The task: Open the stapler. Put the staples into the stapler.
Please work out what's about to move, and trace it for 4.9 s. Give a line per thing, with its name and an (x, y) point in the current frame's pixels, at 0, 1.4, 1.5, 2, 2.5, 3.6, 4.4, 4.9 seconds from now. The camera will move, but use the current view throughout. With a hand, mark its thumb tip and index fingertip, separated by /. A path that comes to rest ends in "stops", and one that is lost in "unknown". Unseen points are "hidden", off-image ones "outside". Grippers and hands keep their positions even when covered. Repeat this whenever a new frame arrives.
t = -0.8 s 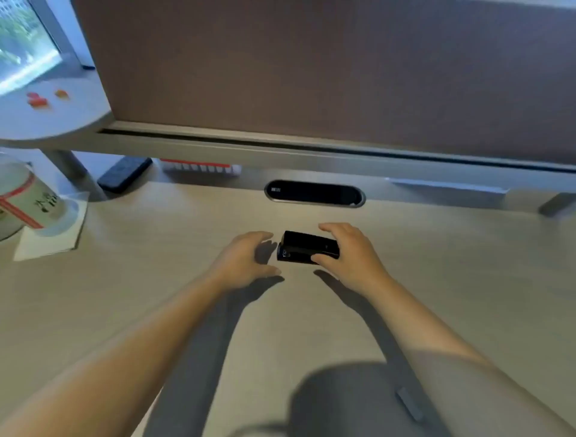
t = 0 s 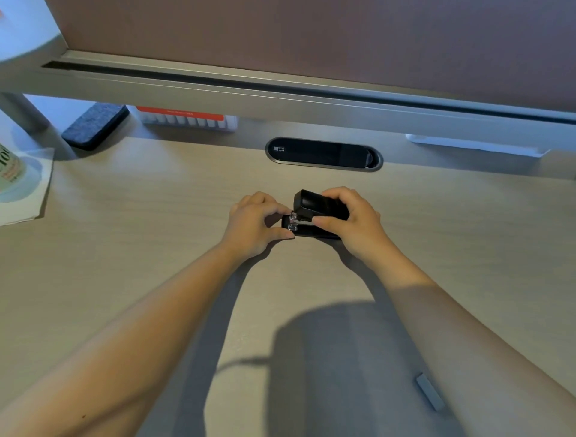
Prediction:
black stapler: (315, 218) (351, 255) (355, 267) (366, 299) (373, 339) (351, 337) (353, 337) (370, 341)
silver strip of staples: (429, 392) (429, 392) (429, 392) (429, 392) (399, 385) (323, 327) hidden hidden
left hand: (293, 231)/(291, 212) (295, 265)/(293, 246) (298, 277)/(294, 257) (307, 304)/(300, 282) (311, 339)/(307, 310) (305, 331)/(309, 307) stops
right hand: (306, 214)/(309, 200) (413, 257)/(417, 235) (418, 267)/(422, 237) (398, 383)/(422, 338) (403, 387)/(396, 368) (327, 328)/(321, 303) (339, 338)/(336, 302) (423, 349)/(451, 312)

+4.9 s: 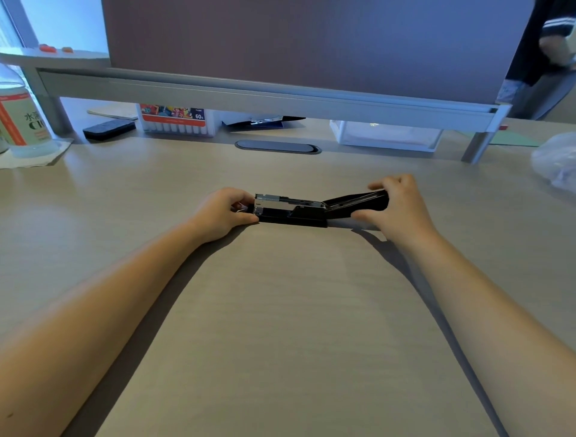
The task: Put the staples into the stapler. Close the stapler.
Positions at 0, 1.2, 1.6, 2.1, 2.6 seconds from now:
black stapler: (311, 212) (283, 204) (289, 204) (289, 202) (284, 176)
left hand: (258, 216)/(262, 203) (261, 199)/(263, 199) (264, 179)/(260, 198) (263, 213)/(261, 202) (261, 185)/(258, 175)
right hand: (351, 209)/(365, 183) (287, 203)/(288, 172) (303, 218)/(304, 190) (303, 214)/(302, 187) (296, 188)/(302, 159)

